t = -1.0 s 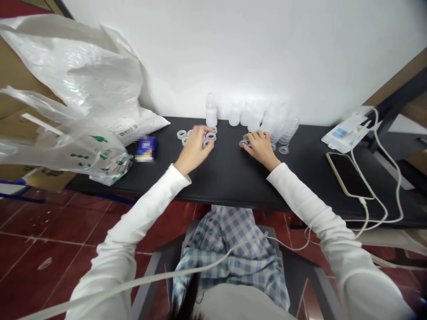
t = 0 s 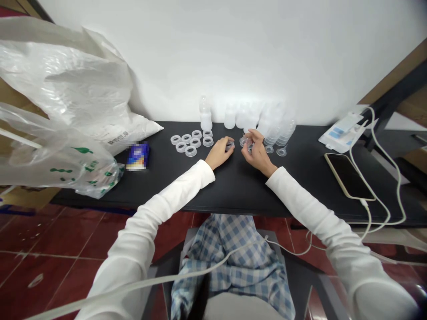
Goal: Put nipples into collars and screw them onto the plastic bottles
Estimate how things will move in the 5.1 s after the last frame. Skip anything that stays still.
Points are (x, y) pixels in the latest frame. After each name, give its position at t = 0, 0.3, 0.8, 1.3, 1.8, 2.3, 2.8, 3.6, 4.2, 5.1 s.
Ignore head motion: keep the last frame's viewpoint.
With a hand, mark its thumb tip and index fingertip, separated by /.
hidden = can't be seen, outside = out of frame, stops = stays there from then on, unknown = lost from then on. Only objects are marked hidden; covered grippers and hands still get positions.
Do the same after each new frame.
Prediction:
translucent collar ring: (230, 145) (231, 142) (237, 143) (235, 142) (239, 145) (236, 143) (236, 143) (235, 142) (236, 145) (258, 137)
clear silicone nipple: (248, 142) (242, 145) (239, 144) (237, 144) (241, 144) (237, 145) (236, 145) (236, 139) (238, 142) (263, 136)
left hand: (233, 145)/(234, 142) (226, 133)/(227, 140) (236, 138)/(231, 143) (231, 136)/(229, 142) (238, 144)/(235, 142) (238, 142)/(236, 140) (238, 141)/(235, 139) (237, 142)/(230, 141) (237, 142)/(232, 139) (234, 127)/(226, 119)
right hand: (243, 144)/(246, 128) (236, 148)/(238, 142) (238, 147)/(234, 145) (239, 146)/(237, 144) (240, 142)/(244, 144) (236, 143)/(239, 145) (235, 141)/(239, 144) (235, 143)/(241, 144) (241, 140)/(236, 139) (257, 131)/(258, 134)

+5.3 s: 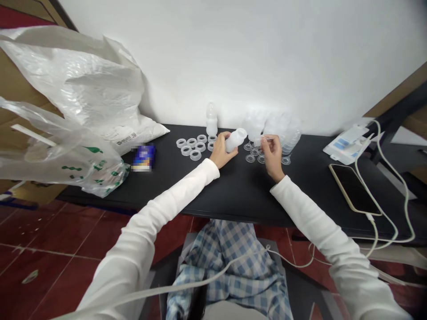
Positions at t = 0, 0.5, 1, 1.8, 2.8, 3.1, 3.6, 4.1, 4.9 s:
translucent collar ring: (258, 142) (249, 145) (242, 151) (243, 150) (247, 153) (244, 153) (255, 148) (251, 149) (243, 138)
clear silicone nipple: (263, 141) (255, 144) (248, 151) (249, 150) (254, 152) (251, 153) hidden hidden (248, 135)
frosted plastic baby bottle: (234, 140) (231, 148) (227, 152) (228, 152) (232, 153) (229, 152) (238, 152) (237, 151) (228, 146)
left hand: (235, 148)/(230, 136) (233, 153)/(228, 138) (223, 137)/(222, 148) (222, 140)/(224, 147) (227, 141)/(227, 147) (224, 137)/(226, 146) (238, 160)/(241, 146) (235, 158)/(239, 146) (228, 144)/(226, 142)
right hand: (262, 139)/(261, 139) (252, 148)/(251, 142) (246, 155)/(246, 153) (245, 155)/(241, 144) (249, 151)/(246, 142) (241, 159)/(244, 151) (255, 144)/(253, 148) (251, 146)/(249, 143) (293, 130)/(292, 124)

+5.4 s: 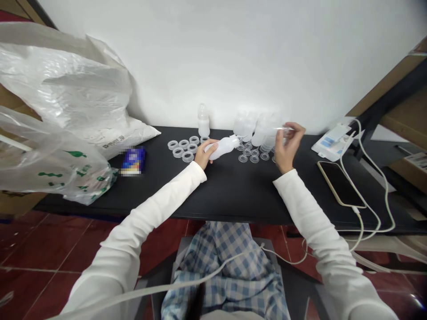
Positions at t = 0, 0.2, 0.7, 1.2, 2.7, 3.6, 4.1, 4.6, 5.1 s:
translucent collar ring: (236, 140) (236, 144) (235, 151) (241, 154) (217, 112) stops
clear silicone nipple: (241, 138) (242, 142) (241, 149) hidden (217, 106) stops
frosted plastic baby bottle: (222, 148) (222, 149) (220, 154) (226, 157) (216, 120) (215, 124) stops
clear dome cap: (284, 132) (255, 140) (243, 149) (245, 153) (217, 104) stops
translucent collar ring: hidden hidden (205, 146) (205, 146) hidden (226, 150) (234, 153) (231, 154) (230, 153)
clear silicone nipple: hidden hidden hidden hidden hidden (240, 151) (236, 153) (233, 154) (230, 156)
left hand: (219, 143)/(220, 144) (220, 145)/(221, 145) (218, 139)/(220, 152) (229, 153)/(226, 155) (221, 126)/(220, 127) (227, 153)/(225, 151) (232, 149)/(229, 151) stops
right hand: (279, 131)/(284, 120) (255, 141)/(256, 131) (239, 154)/(241, 146) (242, 145)/(247, 153) (241, 158)/(240, 156) (242, 149)/(238, 147) (236, 152)/(237, 150) (234, 152)/(237, 147) (230, 152)/(232, 152)

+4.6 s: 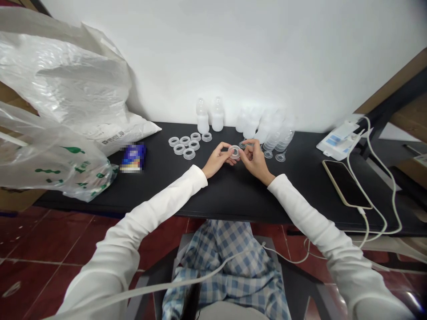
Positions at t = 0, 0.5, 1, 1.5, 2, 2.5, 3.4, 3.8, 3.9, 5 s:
translucent collar ring: (234, 152) (233, 151) (231, 153) (234, 150) (231, 150) (235, 151) (233, 151) (232, 149) (231, 150) (243, 146)
clear silicone nipple: (236, 152) (233, 154) (232, 155) (235, 152) (232, 151) (235, 150) (233, 148) (233, 143) (233, 142) (248, 144)
left hand: (238, 149)/(231, 149) (236, 149)/(230, 149) (234, 151)/(231, 152) (236, 151)/(232, 148) (234, 152)/(228, 148) (237, 153)/(231, 147) (235, 153)/(229, 149) (234, 151)/(227, 147) (234, 150)/(228, 146) (241, 135)/(234, 122)
right hand: (237, 150)/(240, 145) (232, 149)/(234, 150) (231, 150)/(234, 153) (235, 148)/(235, 149) (232, 150)/(235, 151) (236, 148)/(239, 151) (232, 152)/(239, 153) (235, 150)/(239, 150) (238, 149)/(238, 148) (247, 142)/(251, 143)

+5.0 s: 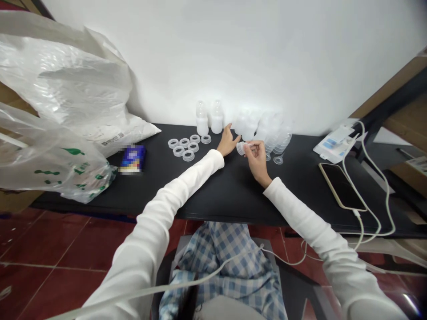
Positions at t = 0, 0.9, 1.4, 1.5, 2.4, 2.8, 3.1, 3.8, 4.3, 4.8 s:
translucent collar ring: (242, 148) (251, 144) (246, 143) (244, 145) (240, 150) (240, 150) (243, 150) (243, 151) (247, 151) (249, 153)
clear silicone nipple: (247, 147) (257, 143) (252, 142) (251, 144) (246, 149) (246, 149) (249, 149) (250, 152) stops
frosted plastic baby bottle: (238, 124) (226, 142) (227, 148) (225, 149) (224, 152) (224, 153) (227, 153) (227, 151) (232, 151) (232, 152)
left hand: (240, 137)/(233, 125) (224, 151)/(220, 137) (227, 153)/(223, 140) (225, 149)/(221, 142) (216, 137)/(218, 148) (217, 138)/(219, 149) (225, 145)/(222, 148) (224, 148)/(223, 144) (229, 159)/(231, 147) (229, 159)/(232, 148)
right hand: (245, 145)/(250, 146) (255, 139)/(257, 136) (249, 145)/(250, 135) (248, 146)/(249, 136) (243, 152)/(240, 142) (243, 152)/(244, 139) (247, 147)/(246, 139) (240, 159)/(243, 148) (245, 150)/(251, 155) (250, 143)/(247, 161)

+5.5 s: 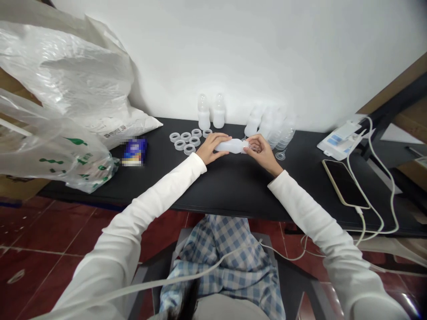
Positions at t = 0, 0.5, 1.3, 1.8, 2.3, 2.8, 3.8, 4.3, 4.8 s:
translucent collar ring: (245, 146) (244, 143) (239, 138) (237, 136) (241, 139) (240, 147) (248, 150) (229, 122) hidden
clear silicone nipple: (251, 145) (250, 143) (245, 138) (243, 136) (247, 139) (246, 145) (234, 125) (229, 116) hidden
frosted plastic baby bottle: (229, 146) (228, 144) (225, 140) (223, 138) (225, 142) (225, 150) (233, 152) (227, 132) hidden
clear dome cap: hidden hidden (280, 133) (279, 130) (252, 139) (248, 145) (253, 150) (229, 114) hidden
left hand: (228, 153)/(231, 138) (227, 150)/(228, 137) (224, 147)/(223, 134) (223, 145)/(221, 132) (225, 149)/(226, 136) (223, 140)/(221, 149) (234, 160)/(233, 142) (232, 137)/(224, 132) unknown
right hand: (242, 148)/(247, 142) (243, 146)/(246, 138) (271, 132)/(275, 126) (271, 129)/(275, 121) (252, 139)/(253, 135) (245, 146)/(245, 142) (255, 133)/(253, 148) (252, 140)/(249, 141) (241, 146)/(239, 141)

